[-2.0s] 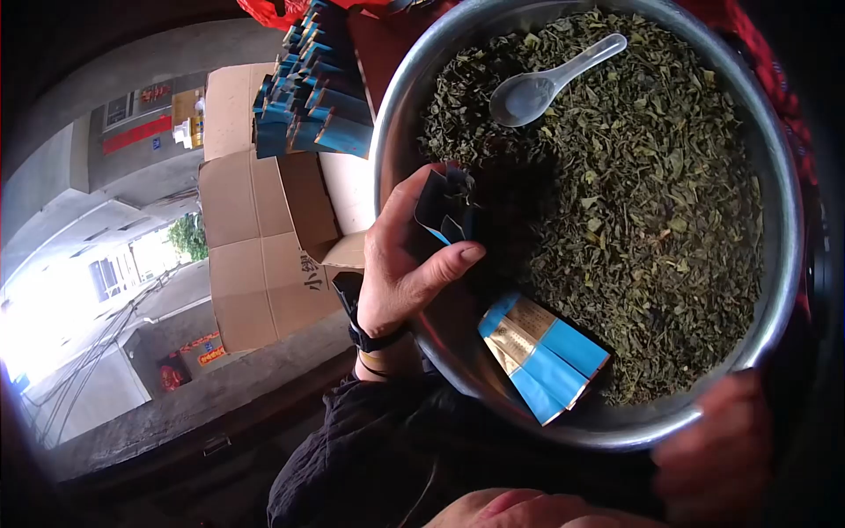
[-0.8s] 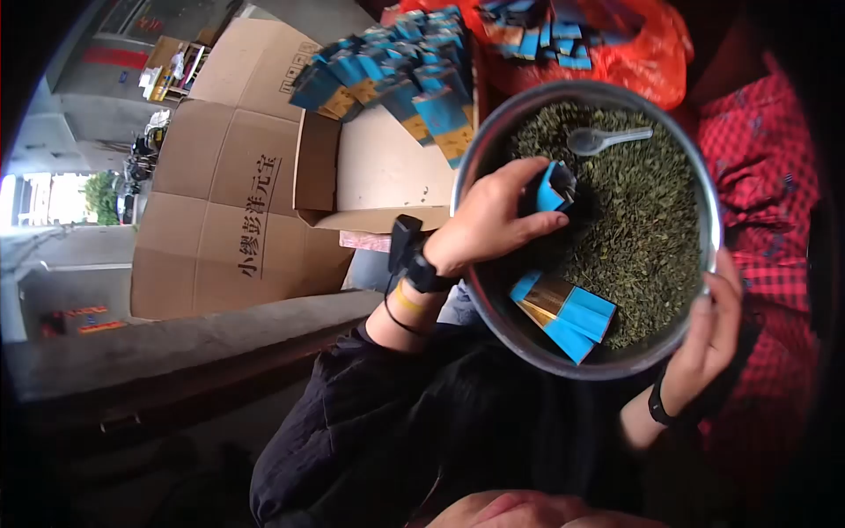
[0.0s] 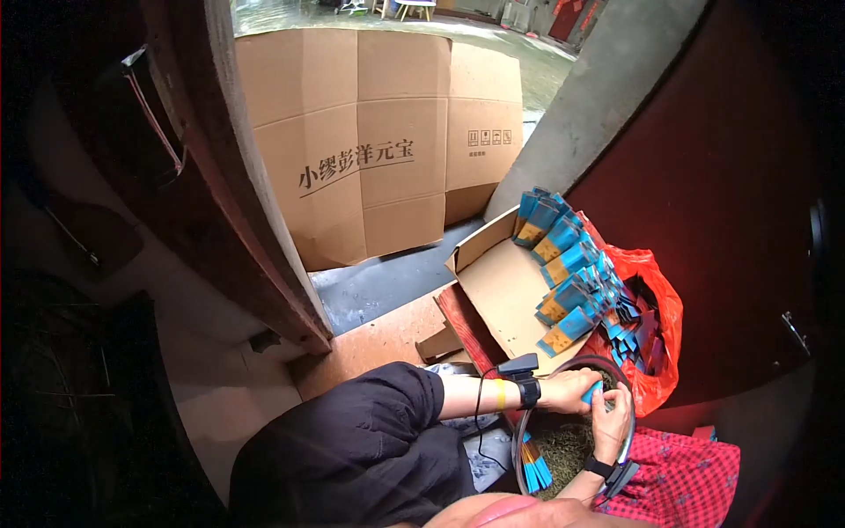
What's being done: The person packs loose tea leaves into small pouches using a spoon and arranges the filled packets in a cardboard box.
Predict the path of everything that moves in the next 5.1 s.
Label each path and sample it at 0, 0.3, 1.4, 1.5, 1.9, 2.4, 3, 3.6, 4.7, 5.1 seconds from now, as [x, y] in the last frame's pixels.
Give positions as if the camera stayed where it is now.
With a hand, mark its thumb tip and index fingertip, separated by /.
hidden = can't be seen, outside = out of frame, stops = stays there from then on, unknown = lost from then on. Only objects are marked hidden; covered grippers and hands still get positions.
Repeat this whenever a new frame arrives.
blue and gold tea pouch: [593, 392] [601, 398] [595, 406] [596, 406] [596, 408] [596, 402] [590, 403] [543, 269] hidden hidden
blue and gold tea pouch: [537, 465] [537, 465] [537, 465] [537, 465] [537, 465] [537, 465] [537, 465] [537, 465] [535, 471] [569, 436]
left hand: [586, 410]/[598, 381] [585, 411]/[603, 376] [595, 395]/[593, 395] [595, 394]/[593, 395] [594, 395]/[591, 396] [596, 388]/[594, 390] [598, 398]/[601, 395] [543, 256]/[539, 258] [526, 474]/[549, 469] [566, 460]/[570, 440]
right hand: [597, 395]/[606, 398] [620, 400]/[618, 402] [610, 404]/[608, 403] [618, 403]/[615, 402] [601, 410]/[599, 413] [628, 404]/[620, 407] [611, 403]/[613, 408] [617, 402]/[610, 400] [607, 399]/[601, 397] [623, 404]/[619, 404]

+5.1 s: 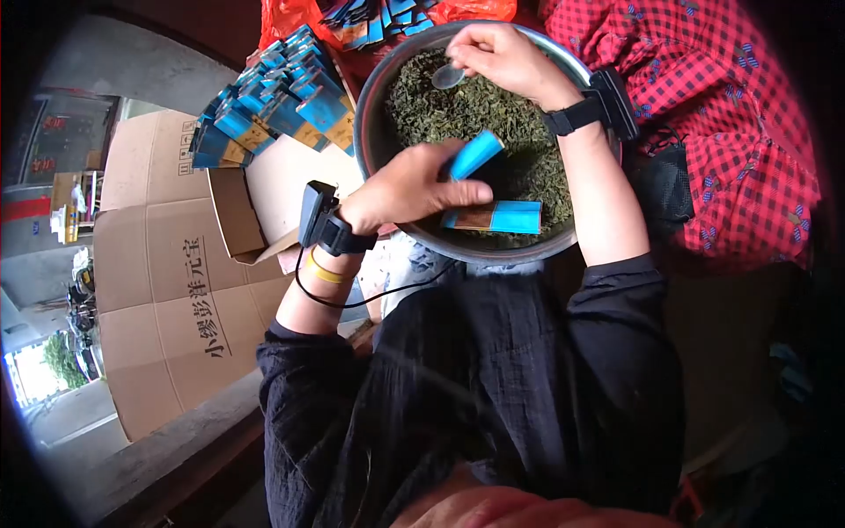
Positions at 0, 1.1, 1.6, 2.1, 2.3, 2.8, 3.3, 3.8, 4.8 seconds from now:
clear plastic spoon: [453, 74] [452, 62] [445, 83] [445, 78] [465, 48] [461, 55] [461, 58] [454, 68] [441, 92]
blue and gold tea pouch: [469, 158] [415, 103] [414, 111] [417, 112] [418, 110] [424, 109] [423, 110] [427, 111] [426, 123]
left hand: [490, 196]/[474, 162] [433, 121]/[403, 81] [432, 125]/[404, 94] [436, 129]/[404, 99] [437, 129]/[403, 98] [445, 130]/[405, 98] [449, 132]/[404, 98] [450, 133]/[410, 99] [451, 140]/[414, 105]
right hand: [448, 53]/[449, 57] [468, 52]/[471, 46] [441, 60]/[450, 68] [446, 39]/[453, 59] [457, 17]/[456, 40] [456, 20]/[461, 43] [455, 24]/[462, 43] [425, 74]/[428, 74] [436, 56]/[449, 67]

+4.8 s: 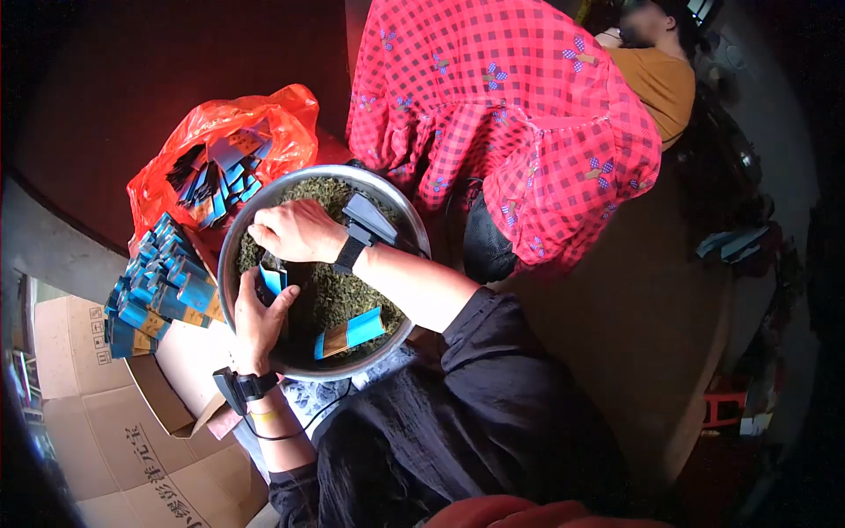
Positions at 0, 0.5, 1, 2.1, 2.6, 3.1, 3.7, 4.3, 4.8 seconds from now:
clear plastic spoon: [269, 257] [251, 248] [268, 250] hidden [257, 250] [259, 242] [263, 233] [270, 250] [264, 225]
left hand: [293, 290]/[259, 270] [280, 283]/[248, 271] stops
right hand: [256, 231]/[270, 233] [247, 224]/[256, 218] [262, 241]/[275, 240] [263, 244]/[276, 242] [249, 225]/[262, 224] [267, 240]/[281, 238] [252, 208]/[263, 212] [259, 228]/[271, 223] [258, 196]/[266, 202]

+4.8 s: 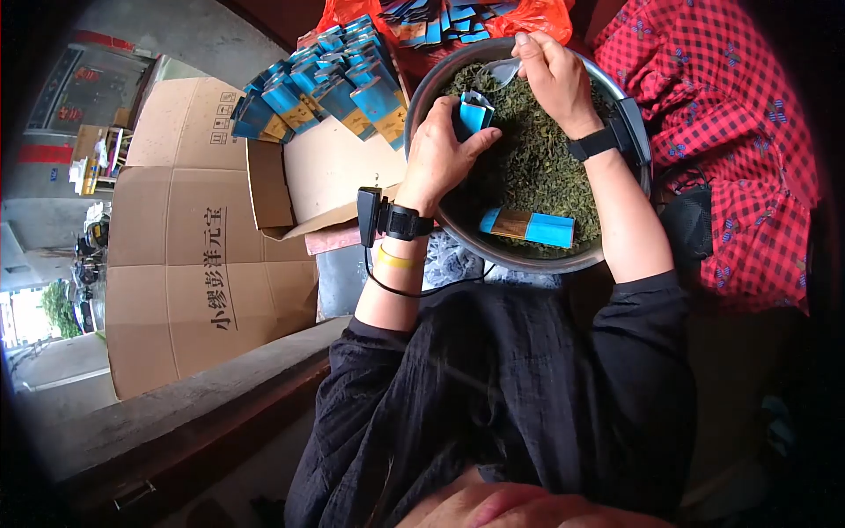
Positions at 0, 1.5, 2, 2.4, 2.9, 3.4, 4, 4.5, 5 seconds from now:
clear plastic spoon: [508, 69] [492, 123] stops
blue and gold tea pouch: [473, 116] [466, 108] [465, 104] [455, 110] [344, 114] hidden hidden hidden hidden
left hand: [495, 135]/[456, 102] [484, 120]/[479, 117] [457, 105]/[459, 101] [440, 104]/[437, 93] [370, 118]/[364, 115] [289, 118]/[278, 101] unknown
right hand: [520, 37]/[519, 49] [475, 114]/[470, 99] [466, 85]/[466, 71] [469, 85]/[475, 79] [482, 65]/[471, 45] [477, 80]/[466, 67] [477, 89]/[465, 80] [477, 99]/[466, 86] [493, 111]/[486, 100]

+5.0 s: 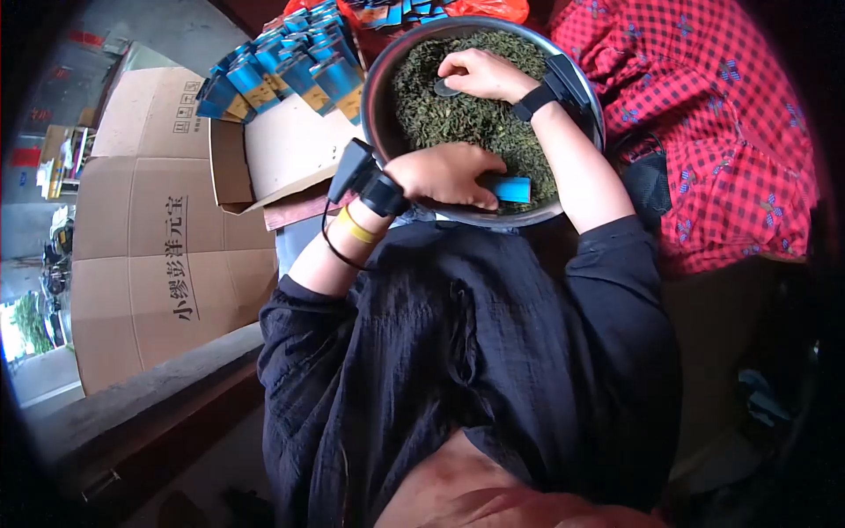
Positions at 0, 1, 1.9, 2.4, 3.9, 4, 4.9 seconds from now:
clear plastic spoon: [449, 87] [430, 47] [442, 48] hidden [456, 50] [472, 39] [439, 38]
blue and gold tea pouch: [499, 189] [413, 66] [415, 60] [421, 58] hidden [429, 64] [429, 66]
left hand: [493, 197]/[499, 178] [418, 75]/[427, 71] [439, 66]/[422, 54] [434, 68]/[409, 53] unknown
right hand: [448, 81]/[441, 72] [443, 47]/[441, 43] [452, 37]/[460, 38] [462, 21]/[466, 40] [455, 34]/[461, 49] [483, 10]/[479, 29] [454, 19]/[463, 17]

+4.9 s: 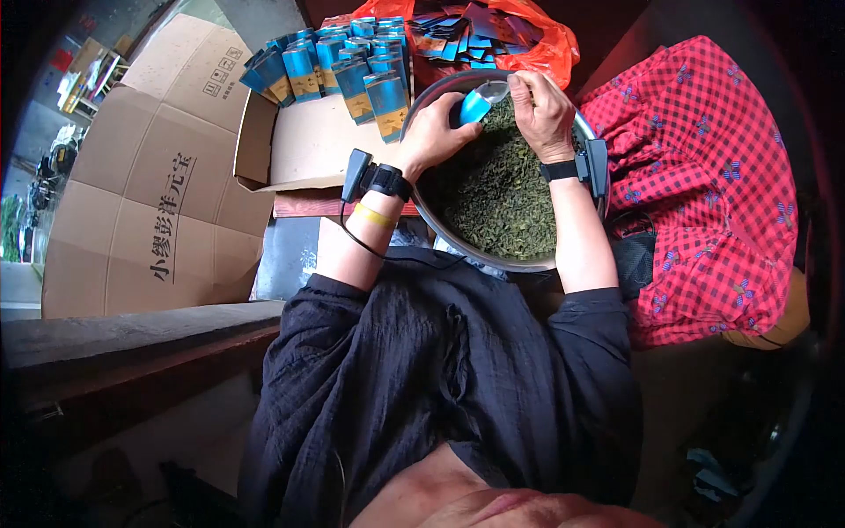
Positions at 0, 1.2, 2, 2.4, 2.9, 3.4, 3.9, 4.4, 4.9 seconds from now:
clear plastic spoon: [496, 90] [486, 100] [503, 100] [491, 92] [493, 112] [494, 131] stops
blue and gold tea pouch: [473, 110] [469, 111] [467, 108] [468, 108] [458, 108] [475, 106] [478, 102] [362, 63] hidden
left hand: [478, 127]/[461, 96] [480, 130]/[463, 98] [476, 124]/[460, 94] [478, 125]/[461, 90] [467, 124]/[468, 105] [470, 107]/[470, 116] [467, 101]/[459, 113] [348, 76]/[346, 69] [352, 109]/[342, 115]
right hand: [514, 77]/[520, 77] [499, 86]/[501, 88] [522, 77]/[516, 91] [510, 81]/[512, 81] [482, 113]/[480, 99] [478, 106]/[486, 100] [477, 106]/[487, 105] [518, 76]/[516, 60] [512, 79]/[508, 64]

